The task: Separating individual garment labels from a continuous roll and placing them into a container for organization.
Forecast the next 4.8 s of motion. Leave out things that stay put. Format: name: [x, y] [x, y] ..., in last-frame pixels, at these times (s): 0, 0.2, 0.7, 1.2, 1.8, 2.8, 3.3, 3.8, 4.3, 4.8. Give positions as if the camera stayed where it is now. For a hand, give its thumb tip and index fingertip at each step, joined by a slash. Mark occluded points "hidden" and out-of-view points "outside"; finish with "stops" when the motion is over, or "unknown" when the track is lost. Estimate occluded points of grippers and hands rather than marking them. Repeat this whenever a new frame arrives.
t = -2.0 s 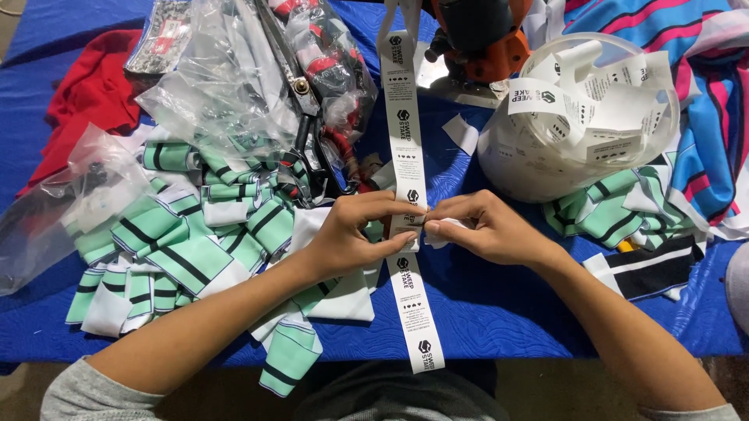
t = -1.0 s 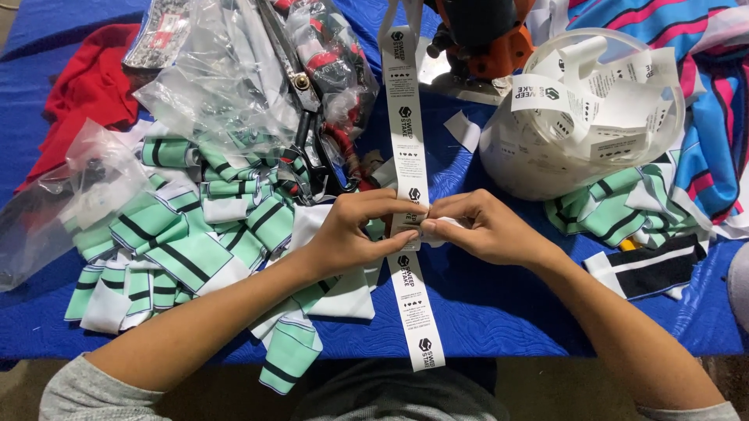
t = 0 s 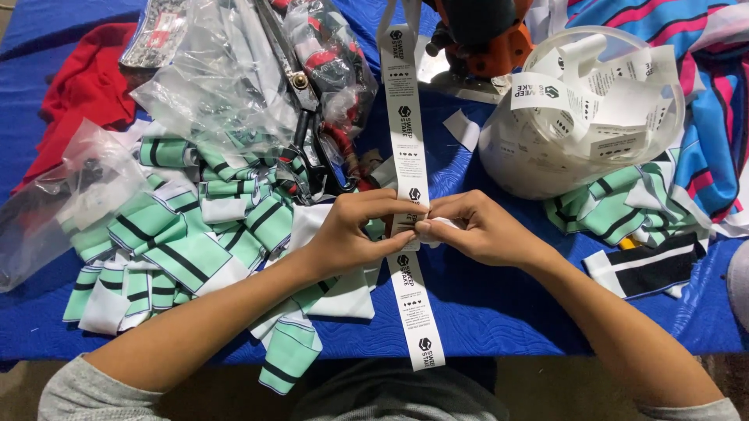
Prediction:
long white printed label ribbon: [408, 170] [409, 169] [410, 169] [410, 169] [387, 155] [392, 140] [411, 92] stops
thread snips wrapped in white cloth: [433, 228] [433, 228] [432, 228] [432, 227] [441, 177] stops
cut white printed label strip: hidden hidden hidden hidden hidden [395, 244] [454, 197] [620, 88] [583, 105] [570, 107]
left hand: [416, 233]/[427, 208] [415, 233]/[428, 208] [414, 233]/[428, 209] [416, 234]/[430, 207] [405, 206]/[406, 167] [417, 220]/[402, 214] [441, 204]/[450, 189] [661, 127]/[684, 61] [629, 153]/[556, 174] [600, 92]/[665, 42]
right hand: [418, 225]/[424, 249] [413, 224]/[429, 253] [409, 224]/[434, 255] [411, 226]/[426, 254] [412, 221]/[413, 200] [423, 208]/[420, 202] [514, 187]/[513, 185] [680, 88]/[677, 75] [672, 73]/[624, 133] [747, 72]/[655, 67]

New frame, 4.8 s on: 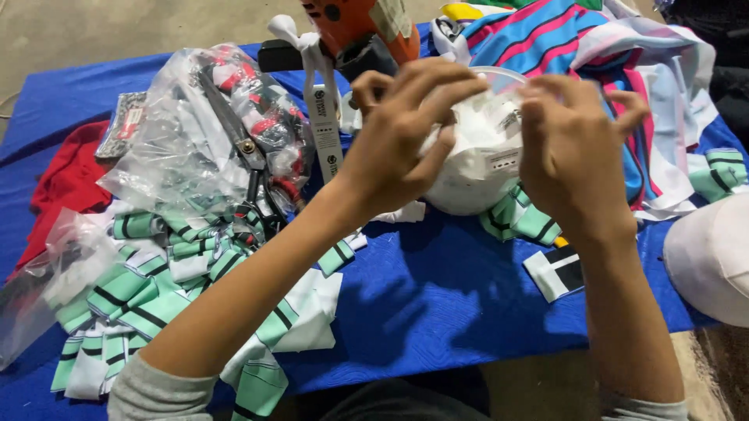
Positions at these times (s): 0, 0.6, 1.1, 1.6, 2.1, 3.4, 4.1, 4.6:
long white printed label ribbon: [326, 134] [326, 156] [335, 168] [336, 173] [336, 183] [331, 177] [340, 182] [341, 181]
thread snips wrapped in white cloth: [399, 213] [381, 208] [398, 215] [401, 219] [402, 237] [397, 229] [392, 236] [392, 234]
left hand: [452, 126]/[482, 84] [336, 214]/[342, 207] [375, 260]/[373, 258] [341, 211]/[330, 193] [353, 238]/[347, 221] [338, 220]/[342, 199] [351, 236]/[355, 206] [352, 237]/[355, 207]
right hand: [530, 100]/[505, 97] [384, 227]/[374, 191] [356, 228]/[360, 232] [358, 234]/[363, 239] [359, 256]/[364, 258] [379, 211]/[365, 208] [369, 227]/[354, 220] [370, 228]/[356, 218]

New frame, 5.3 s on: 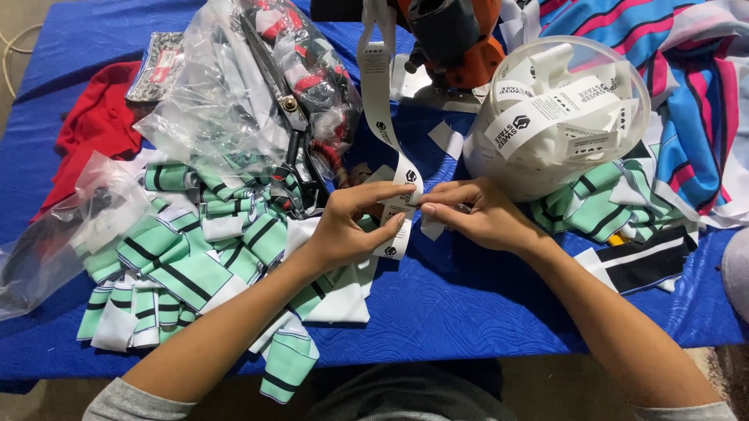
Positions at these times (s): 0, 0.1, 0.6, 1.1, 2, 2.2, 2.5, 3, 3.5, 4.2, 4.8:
left hand: [404, 216]/[415, 185] [404, 216]/[415, 185] [405, 217]/[417, 185] [405, 219]/[417, 187] [405, 218]/[417, 189] [405, 220]/[417, 189] [406, 219]/[418, 190] [406, 220]/[418, 191] [409, 220]/[421, 191] [409, 222]/[421, 191] [399, 206]/[404, 173]

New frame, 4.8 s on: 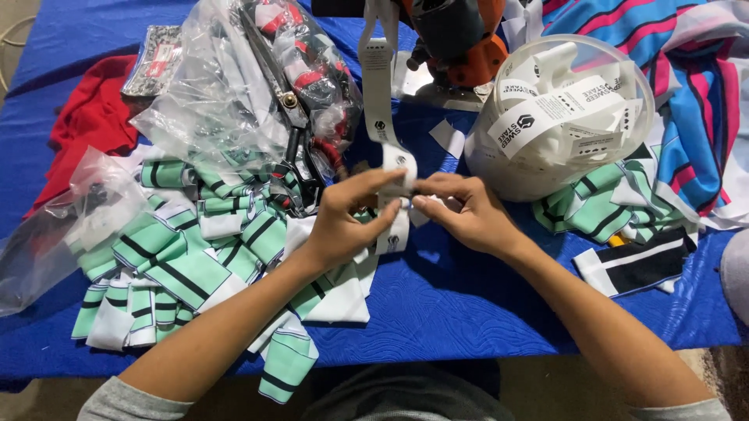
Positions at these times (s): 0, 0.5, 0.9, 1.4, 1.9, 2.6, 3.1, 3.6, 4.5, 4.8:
long white printed label ribbon: [392, 152] [387, 137] [400, 126] [413, 112] [452, 92] [452, 92] [403, 113] [392, 124] [394, 160] [400, 173]
thread snips wrapped in white cloth: [426, 210] [441, 191] [441, 191] [441, 191] [441, 191] [441, 191] [441, 191] [442, 184] [445, 227] [462, 206]
cut white printed label strip: hidden [394, 201] [415, 192] [554, 140] [566, 115] [587, 87] stops
left hand: [401, 204]/[408, 171] [393, 195]/[394, 153] [390, 190]/[406, 162] [406, 183]/[396, 150] [571, 182]/[545, 139] [561, 141]/[574, 91] [424, 200]/[418, 171] [387, 196]/[395, 190] [380, 183]/[377, 149] [394, 209]/[388, 167]
right hand: [416, 204]/[404, 188] [409, 215]/[405, 194] [436, 199]/[438, 203] [591, 158]/[588, 142] [578, 152]/[567, 158] [646, 133]/[627, 108] [517, 191]/[516, 190] [446, 198]/[431, 161] [408, 248]/[412, 250] [431, 197]/[426, 199]

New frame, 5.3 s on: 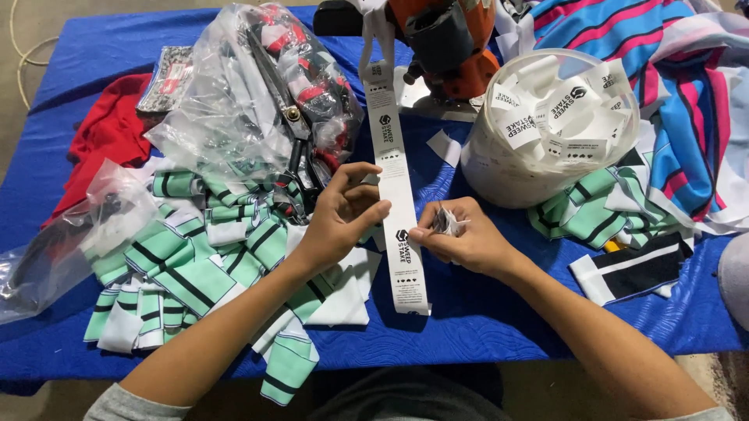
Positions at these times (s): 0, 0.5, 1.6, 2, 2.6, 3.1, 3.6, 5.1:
long white printed label ribbon: [396, 187] [386, 186] [382, 168] [373, 166] [371, 161] [366, 154] [382, 166] [385, 169]
thread snips wrapped in white cloth: [447, 222] [473, 216] [452, 237] [448, 209] [440, 207] [426, 191] [420, 209] [423, 210]
left hand: [388, 207]/[380, 171] [381, 193]/[371, 166] [390, 209]/[385, 185] [387, 205]/[383, 178] [377, 194]/[382, 179] [375, 190]/[372, 170] [388, 209]/[387, 176] [391, 215]/[391, 181]
right hand: [408, 234]/[412, 241] [445, 209]/[429, 223] [419, 243]/[392, 246] [439, 202]/[424, 196] [438, 190]/[411, 193] [417, 176]/[401, 168] [410, 200]/[400, 198] [407, 205]/[402, 204]

